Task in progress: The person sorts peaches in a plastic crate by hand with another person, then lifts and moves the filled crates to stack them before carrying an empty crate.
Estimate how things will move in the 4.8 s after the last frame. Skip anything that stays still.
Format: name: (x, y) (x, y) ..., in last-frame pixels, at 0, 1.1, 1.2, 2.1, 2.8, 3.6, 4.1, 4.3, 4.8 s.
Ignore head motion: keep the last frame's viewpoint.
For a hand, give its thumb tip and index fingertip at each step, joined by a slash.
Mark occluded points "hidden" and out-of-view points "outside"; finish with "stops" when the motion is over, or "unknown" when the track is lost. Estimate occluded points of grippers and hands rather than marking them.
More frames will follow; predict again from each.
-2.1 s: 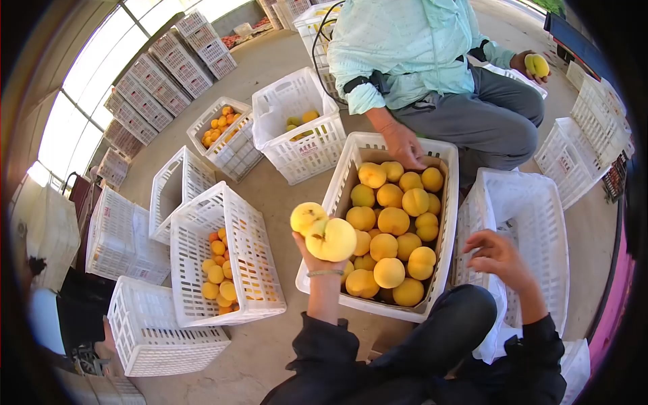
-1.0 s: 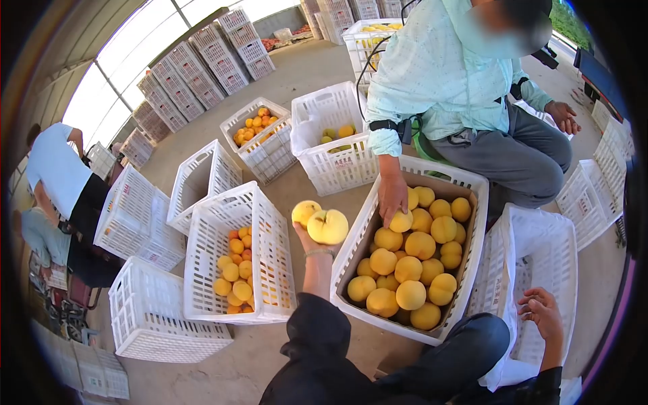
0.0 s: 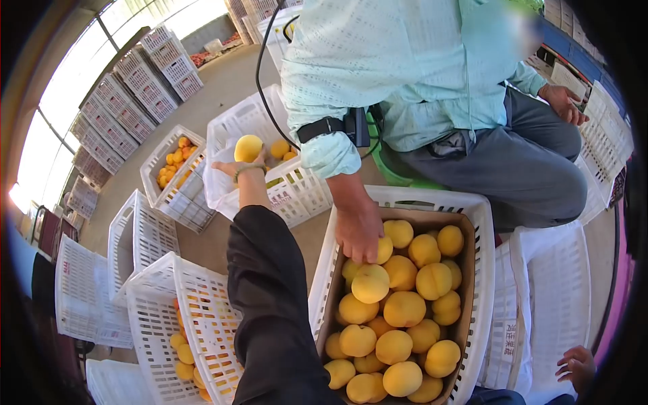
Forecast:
empty white crate with white liner: (542, 309) (542, 309) (542, 309) (536, 319) (534, 316) (528, 314) (543, 302) (544, 303) (566, 308)
left hand: (213, 166)/(237, 154) (549, 396)/(571, 355) unknown
right hand: (571, 360)/(570, 356) (583, 327)/(560, 327) (579, 327)/(554, 332) outside/(535, 400) outside outside/(534, 401) (572, 379)/(575, 367) (570, 382)/(575, 368) (563, 392)/(566, 389)

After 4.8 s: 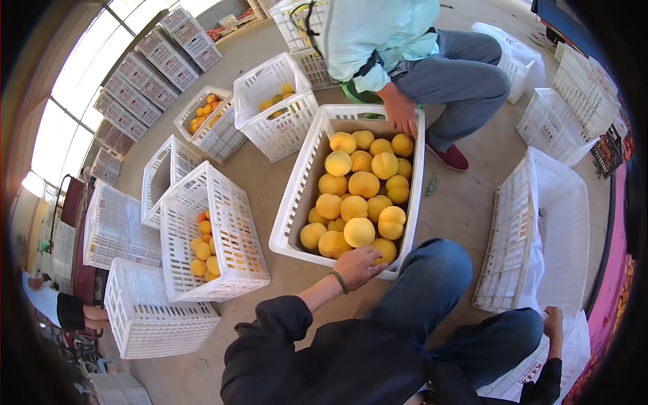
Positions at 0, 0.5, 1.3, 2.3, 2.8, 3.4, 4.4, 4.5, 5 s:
empty white crate with white liner: (537, 235) (543, 235) (549, 240) (549, 242) (548, 244) (549, 240) (544, 232) stops
left hand: (383, 266)/(376, 258) (337, 266)/(332, 260) (347, 270)/(332, 266) (342, 270)/(333, 265) (344, 269)/(332, 265) (347, 272)/(333, 265) (325, 215)/(333, 194) (341, 212)/(346, 191) (369, 248)/(366, 217)
right hand: (541, 319)/(544, 316) (537, 316)/(543, 311) (528, 318)/(540, 311) (528, 316)/(541, 309) stops

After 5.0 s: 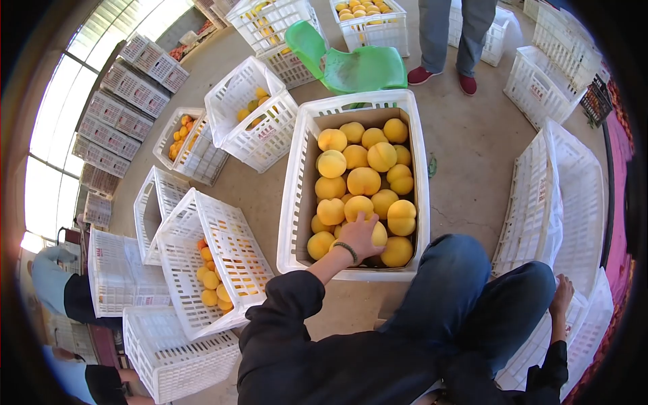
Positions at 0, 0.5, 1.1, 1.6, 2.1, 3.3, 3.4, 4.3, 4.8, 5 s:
cardboard-lined white crate of yellow peaches: (357, 186) (357, 186) (356, 186) (360, 183) (345, 166) (338, 185) (338, 187) (415, 156) (455, 102) (461, 82)
left hand: (384, 250)/(374, 218) (386, 240)/(381, 213) (361, 282)/(347, 275) (355, 285)/(348, 274) (352, 287)/(348, 272) unknown
right hand: (552, 283)/(558, 279) (550, 285)/(559, 279) (439, 226)/(425, 198) (409, 207)/(395, 201) (374, 227)/(372, 232) unknown

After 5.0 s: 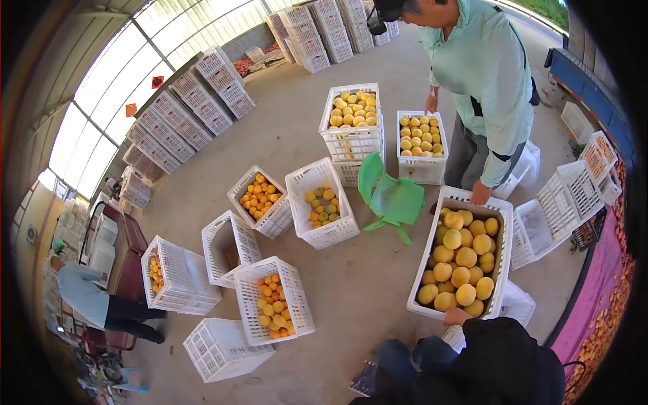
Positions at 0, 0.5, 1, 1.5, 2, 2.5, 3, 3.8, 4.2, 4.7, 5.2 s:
cardboard-lined white crate of yellow peaches: (461, 258) (470, 241) (465, 200) (459, 165) (451, 136) (432, 116) (415, 105) (416, 110) (415, 112) (413, 116) (419, 118)
small green plastic chair: (391, 196) (391, 196) (391, 196) (391, 196) (391, 196) (391, 196) (391, 196) (391, 196) (391, 196) (391, 196) (383, 221)
left hand: (314, 364)/(314, 363) (316, 328)/(317, 328) (329, 305)/(328, 303) (366, 298)/(363, 301) (376, 254)/(375, 258) (399, 234)/(394, 239) (443, 191)/(439, 199) (442, 175)/(440, 181) (430, 177)/(430, 185) (362, 174)/(350, 169) (366, 227)/(361, 229)
right hand: (442, 325)/(448, 320) (447, 307)/(450, 305) (450, 264)/(452, 261) (458, 218)/(458, 217) (451, 182)/(452, 183) (445, 151)/(443, 152) (424, 131)/(423, 133) (429, 136)/(428, 138) (428, 136)/(427, 138) (426, 132)/(426, 132) (429, 132)/(427, 131)

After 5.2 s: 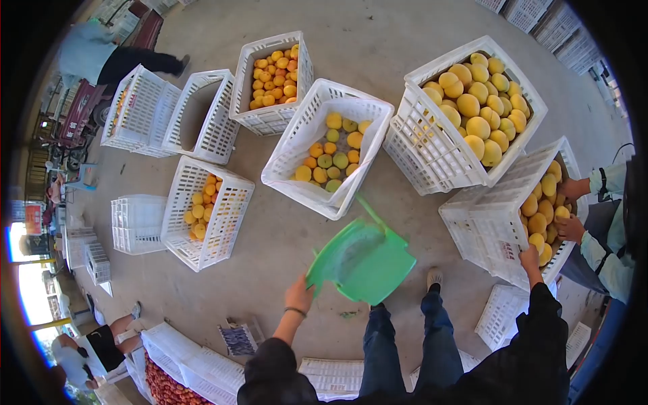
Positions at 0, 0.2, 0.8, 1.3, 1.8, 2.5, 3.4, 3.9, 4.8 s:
small green plastic chair: (361, 263) (350, 294) (285, 314) (273, 312) stops
left hand: (314, 286)/(307, 280) (301, 321)/(294, 317) (232, 309)/(217, 310) (305, 191)/(292, 183) (301, 198)/(296, 190) (296, 193)/(288, 188) (434, 274)/(440, 257) (423, 272)/(432, 255) (426, 277)/(439, 263)
right hand: (522, 254)/(523, 246) (518, 242)/(528, 227) (419, 156)/(417, 157) (423, 158)/(424, 155) (417, 184)/(422, 177) (380, 275)/(379, 270) (483, 250)/(483, 245) (479, 241)/(481, 237) (456, 301)/(456, 298)

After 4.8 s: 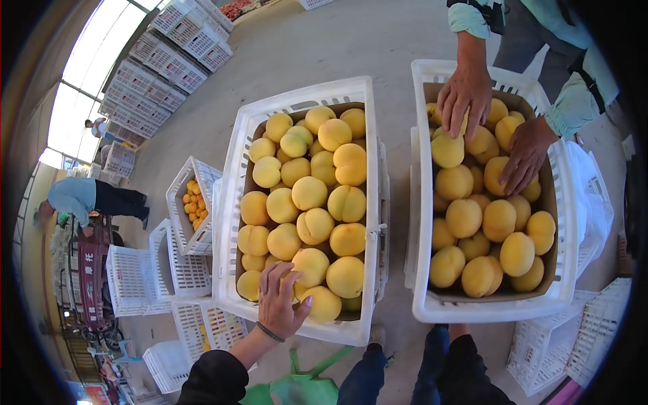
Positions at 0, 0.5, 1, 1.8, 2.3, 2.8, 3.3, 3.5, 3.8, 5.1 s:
left hand: (309, 297)/(299, 273) (303, 293)/(290, 272) outside unknown
right hand: (462, 278)/(460, 274) (445, 344)/(442, 342) outside unknown

